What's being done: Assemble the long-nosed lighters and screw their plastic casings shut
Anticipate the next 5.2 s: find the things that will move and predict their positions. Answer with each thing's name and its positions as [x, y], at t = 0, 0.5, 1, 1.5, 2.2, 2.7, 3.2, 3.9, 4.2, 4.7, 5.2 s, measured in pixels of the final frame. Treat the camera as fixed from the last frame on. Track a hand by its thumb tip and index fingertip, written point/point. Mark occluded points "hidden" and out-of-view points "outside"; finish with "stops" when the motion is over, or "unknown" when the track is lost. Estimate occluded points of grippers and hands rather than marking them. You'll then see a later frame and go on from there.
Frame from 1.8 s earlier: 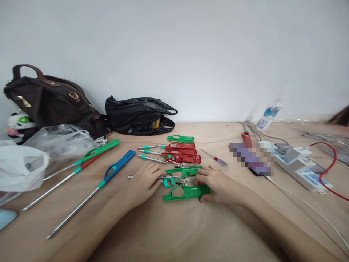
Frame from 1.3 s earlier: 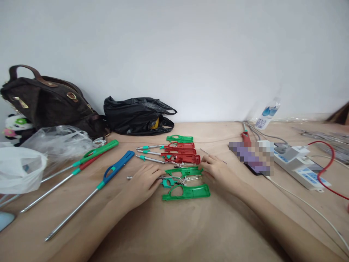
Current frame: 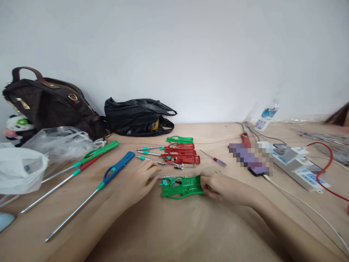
green lighter casing half: [184, 191] [186, 199] [186, 199] [186, 199] [186, 199] [186, 199] [186, 199] [190, 201] [190, 201] [185, 190] [186, 190]
metal lighter nozzle with wired igniter: [165, 177] [165, 175] [165, 169] [165, 170] [166, 194] [167, 193] [169, 202] [170, 201] [169, 201] [166, 188] [165, 189]
left hand: [157, 175]/[162, 174] [155, 174]/[154, 179] [156, 171]/[162, 172] [156, 173]/[161, 174] [159, 196]/[158, 202] [163, 195]/[162, 201] [157, 206]/[163, 209] [170, 201]/[170, 206] [168, 201]/[167, 207] [163, 188]/[164, 195] [164, 179]/[165, 182]
right hand: [207, 190]/[207, 196] [198, 171]/[195, 174] [193, 173]/[190, 173] [202, 172]/[197, 173] [205, 189]/[200, 192] [208, 186]/[202, 190] [207, 193]/[202, 195] [208, 198]/[203, 198] [205, 197]/[203, 199] [199, 186]/[198, 190] [200, 189]/[198, 189]

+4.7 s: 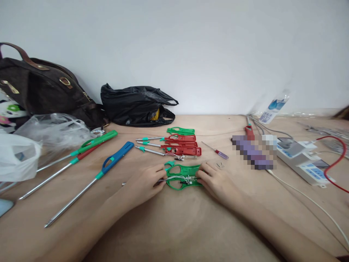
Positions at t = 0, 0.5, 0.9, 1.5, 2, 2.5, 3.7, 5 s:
teal plastic trigger: [167, 166] [164, 169] [161, 170] [162, 165] [176, 184] [179, 184] [180, 181] [182, 183]
left hand: [162, 179]/[163, 186] [163, 170]/[164, 173] [159, 171]/[158, 174] [167, 170]/[167, 158] [176, 176]/[176, 180] [173, 178]/[175, 183] stops
right hand: [199, 178]/[198, 181] [199, 180]/[197, 181] [200, 178]/[197, 180] [192, 187]/[183, 182] [193, 185]/[189, 185] [194, 182]/[193, 186] stops

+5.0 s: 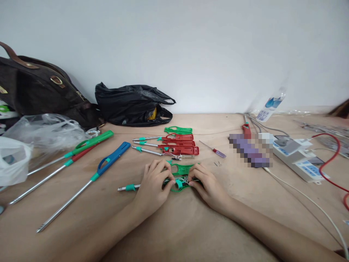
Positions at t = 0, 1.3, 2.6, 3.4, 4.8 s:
left hand: [171, 179]/[172, 184] [174, 180]/[175, 183] [177, 179]/[177, 179] [176, 183]/[177, 184] [169, 181]/[172, 184]
right hand: [191, 180]/[190, 185] [191, 181]/[191, 187] [194, 179]/[192, 185] [192, 182]/[190, 188] [188, 190]/[179, 180]

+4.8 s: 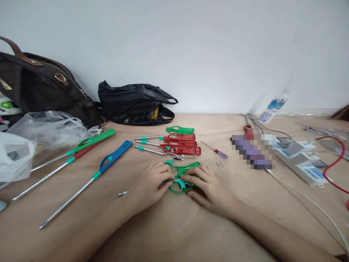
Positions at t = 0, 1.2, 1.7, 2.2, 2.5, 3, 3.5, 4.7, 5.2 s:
left hand: [171, 180]/[174, 184] [170, 180]/[171, 187] [168, 180]/[172, 185] [167, 180]/[172, 185] [167, 181]/[175, 184] [166, 179]/[174, 183] [162, 185]/[163, 187] [160, 184]/[158, 190] [160, 184]/[159, 190]

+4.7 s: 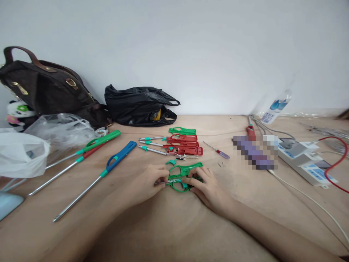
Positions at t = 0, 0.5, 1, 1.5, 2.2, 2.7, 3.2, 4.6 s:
green lighter casing half: [183, 187] [183, 187] [183, 187] [183, 187] [182, 188] [182, 187] [182, 187] [190, 185]
right hand: [194, 186]/[182, 182] [194, 186]/[182, 182] [194, 186]/[182, 182] [194, 186]/[182, 182] [193, 186]/[182, 182] [193, 186]/[182, 182] [193, 186]/[182, 182] [189, 169]/[187, 167]

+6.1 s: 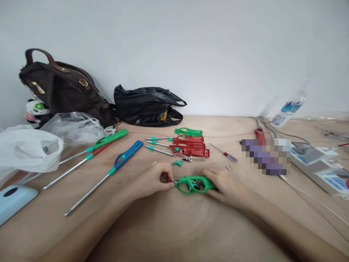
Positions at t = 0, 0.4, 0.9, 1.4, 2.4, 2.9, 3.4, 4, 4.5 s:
green lighter casing half: [196, 183] [201, 180] [203, 178] [196, 182] [190, 184] [191, 185] [190, 184] [192, 185] [191, 182]
metal lighter nozzle with wired igniter: [176, 183] [176, 183] [176, 183] [176, 184] [169, 183] [168, 184] [169, 183] [136, 185] [137, 178]
left hand: [174, 184]/[171, 185] [173, 184]/[171, 185] [174, 184]/[169, 185] [171, 184]/[170, 184] [167, 185]/[171, 185] [166, 185]/[171, 184] [175, 183]/[172, 186] [175, 183]/[171, 184] [172, 181]/[171, 181]
right hand: [206, 188]/[202, 183] [209, 185]/[203, 183] [209, 184]/[200, 180] [197, 191]/[197, 180] [191, 192]/[192, 182] [192, 193]/[190, 182] [192, 193]/[186, 180] [191, 192]/[185, 179] [193, 190]/[196, 184]

